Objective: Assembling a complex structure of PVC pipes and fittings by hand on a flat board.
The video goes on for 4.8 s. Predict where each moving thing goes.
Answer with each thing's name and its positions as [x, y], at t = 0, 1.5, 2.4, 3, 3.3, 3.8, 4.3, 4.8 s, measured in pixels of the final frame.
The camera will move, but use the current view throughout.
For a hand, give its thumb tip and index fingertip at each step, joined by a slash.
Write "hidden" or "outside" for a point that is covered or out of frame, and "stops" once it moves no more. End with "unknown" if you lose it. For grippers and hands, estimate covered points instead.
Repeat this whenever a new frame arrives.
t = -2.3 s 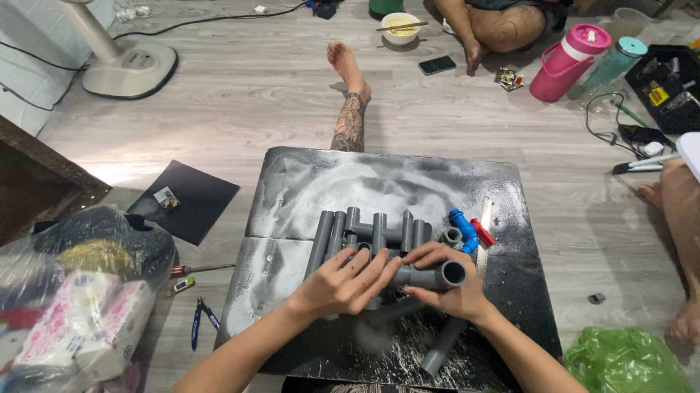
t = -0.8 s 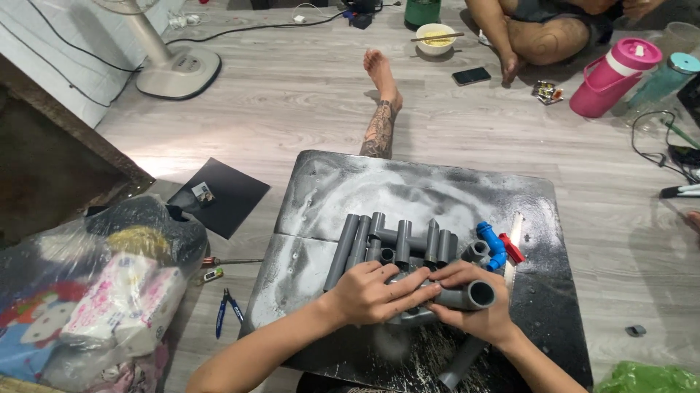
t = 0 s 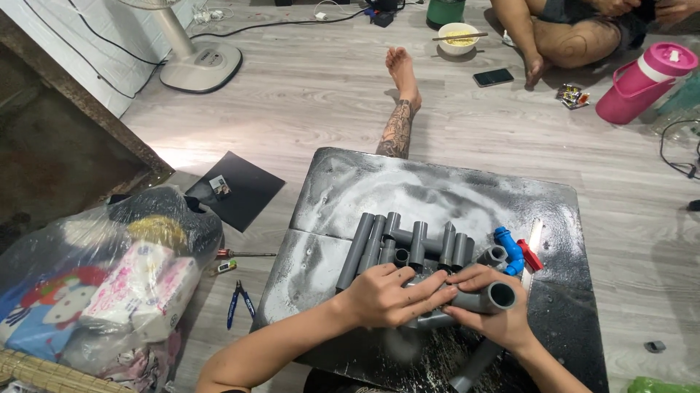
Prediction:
gray double-tee PVC assembly: [465, 298] [354, 190] [351, 191] [343, 206] stops
left hand: [433, 288]/[453, 286] [350, 201]/[344, 191] [348, 211]/[354, 191] [320, 185]/[343, 174] [350, 210]/[348, 180] [353, 210]/[356, 186] [360, 239]/[363, 188] [356, 234]/[355, 195]
right hand: [448, 314]/[463, 291] [455, 284]/[471, 256] [450, 286]/[445, 274] [453, 288]/[448, 276] [453, 288]/[447, 276] [454, 276]/[443, 275] [460, 287]/[443, 294] [458, 286]/[442, 286]

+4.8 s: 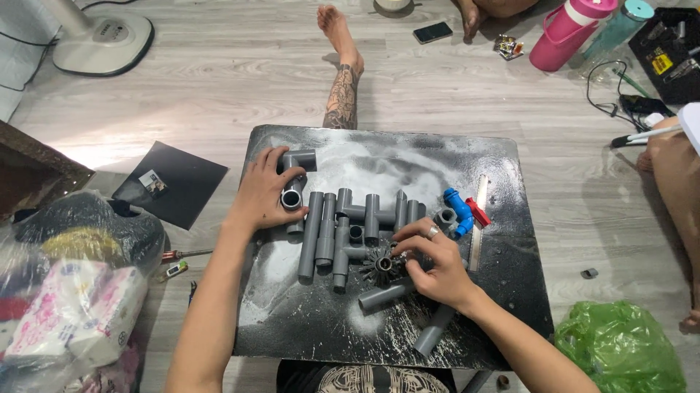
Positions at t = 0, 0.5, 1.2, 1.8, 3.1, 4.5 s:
gray double-tee PVC assembly: [292, 186] [289, 186] [283, 187] [267, 176] [273, 180] [301, 175]
left hand: [309, 214]/[302, 173] [305, 210]/[298, 173] [305, 226]/[301, 179] [307, 198]/[272, 149] [299, 197]/[291, 172] [307, 183]/[308, 159]

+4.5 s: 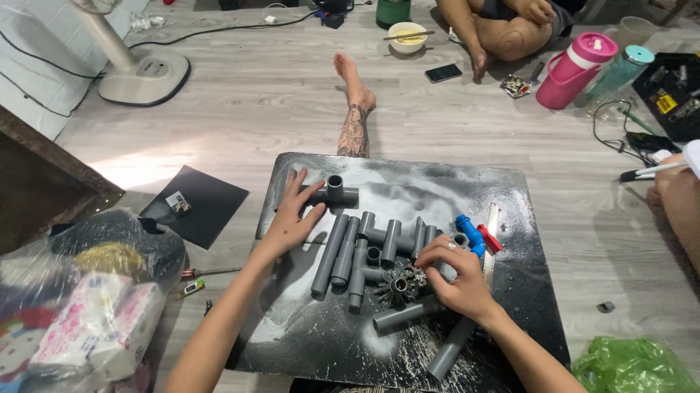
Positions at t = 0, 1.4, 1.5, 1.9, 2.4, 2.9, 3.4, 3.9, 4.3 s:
gray double-tee PVC assembly: [323, 194] [304, 192] stops
black paint-stained board: [399, 266] [386, 262] [385, 261] [393, 265] [389, 259] [396, 265] stops
long gray PVC pipe: [330, 255] [330, 255] [330, 255] [330, 255] [330, 255] [296, 236] [304, 257] [306, 262] [310, 264]
left hand: [325, 203]/[326, 181] [238, 242]/[241, 222] [232, 245]/[237, 223] [235, 238]/[242, 228] [249, 226]/[244, 215] [301, 235]/[294, 234] [322, 196]/[318, 202] [325, 210]/[319, 220] [332, 221]/[328, 219]
right hand: [425, 261]/[418, 269] [540, 267]/[537, 257] [538, 270]/[536, 259] [538, 264]/[535, 253] [531, 277]/[526, 270] [544, 258]/[553, 232] [367, 358]/[380, 343] [368, 345]/[366, 326] [374, 349]/[365, 324]

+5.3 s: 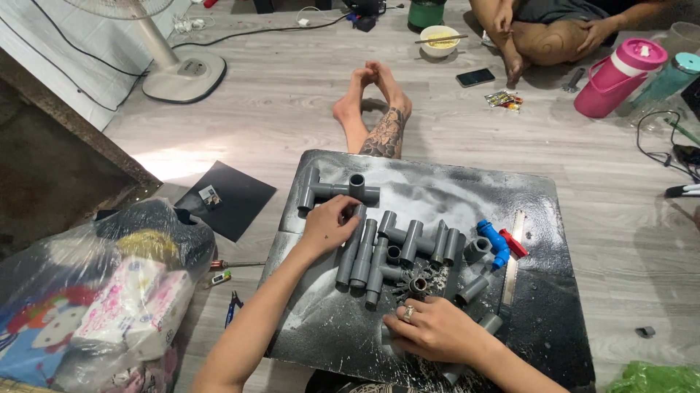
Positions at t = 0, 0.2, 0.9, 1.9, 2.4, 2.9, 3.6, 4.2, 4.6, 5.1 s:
gray double-tee PVC assembly: [336, 191] [336, 191] [336, 191] [336, 191] [336, 191] [336, 191] [336, 191] [336, 197] [333, 187] [357, 202]
long gray PVC pipe: [351, 248] [352, 248] [352, 247] [350, 248] [340, 235] [368, 257] [442, 286] [439, 253] [456, 245] [514, 237]
left hand: [356, 218]/[357, 208] [360, 220]/[357, 206] [364, 220]/[357, 208] [366, 222]/[358, 209] [351, 209]/[348, 202] [365, 220]/[368, 208] [347, 212]/[347, 204] [335, 210]/[338, 189] [338, 196]/[342, 176] [362, 206]/[370, 189]
right hand: [393, 339]/[388, 316] [392, 339]/[387, 315] [395, 340]/[385, 314] [402, 336]/[392, 315] [403, 330]/[396, 311] [398, 320]/[395, 305] [445, 278]/[443, 275] [450, 253]/[446, 243] [448, 256]/[456, 238] [487, 242]/[491, 224]

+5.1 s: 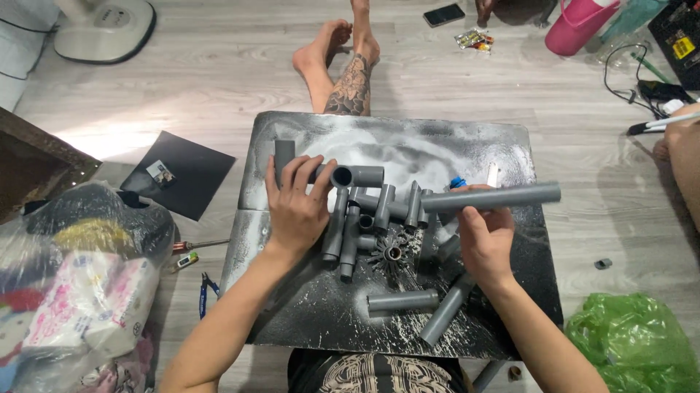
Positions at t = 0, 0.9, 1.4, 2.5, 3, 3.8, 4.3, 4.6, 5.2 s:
gray double-tee PVC assembly: [323, 175] [340, 189] [339, 195] [343, 195] [362, 217] [390, 182] [484, 132] [480, 132] [449, 140]
long gray PVC pipe: [491, 198] [458, 215] [459, 219] [449, 214] [458, 232] [474, 234] [480, 219] [479, 216] [474, 221]
short gray PVC pipe: [402, 301] [402, 301] [402, 301] [402, 301] [402, 301] [402, 301] [402, 301] [411, 304] [405, 349]
left hand: [330, 178]/[336, 158] [340, 194]/[358, 177] [344, 192]/[362, 180] [335, 188]/[350, 179] [354, 202]/[369, 196] [346, 198]/[370, 209] [388, 248]/[401, 226] [413, 359]/[441, 345] [414, 339]/[426, 343]
right hand: [464, 207]/[468, 187] [440, 230]/[441, 202] [431, 227]/[438, 204] [428, 215]/[432, 200] [427, 230]/[423, 209] [439, 222]/[442, 196] [470, 206]/[487, 189] [464, 211]/[486, 187] [455, 214]/[472, 185]

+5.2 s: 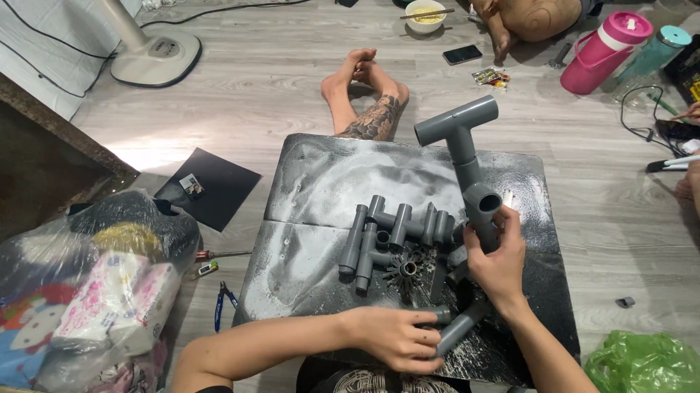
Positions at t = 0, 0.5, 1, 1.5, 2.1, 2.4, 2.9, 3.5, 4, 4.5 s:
gray double-tee PVC assembly: [465, 163] [496, 151] [464, 165] [458, 167] [453, 182] [449, 193] [400, 230] [383, 259] [384, 249] [376, 247]
long gray PVC pipe: [488, 240] [505, 233] [487, 240] [482, 239] [469, 238] [465, 240] [465, 261] [480, 262] stops
medium gray PVC pipe: [459, 329] [425, 263] [350, 158] [362, 165] [345, 168] [343, 160] [334, 178] [352, 172] stops
left hand: [426, 354]/[438, 357] [380, 272]/[393, 269] [328, 189]/[327, 170] [327, 193]/[335, 173] [315, 188]/[320, 176] [324, 188]/[325, 183] [338, 192]/[344, 174] [339, 194]/[360, 179] [342, 202]/[365, 179] [331, 189]/[364, 179]
right hand: [469, 233]/[486, 205] [487, 223]/[509, 200] [468, 229]/[487, 207] [463, 232]/[481, 207] [463, 235]/[461, 219] [453, 248]/[459, 225] [433, 261]/[443, 246] [432, 270]/[435, 256] [429, 259]/[430, 244] [431, 257]/[423, 239]

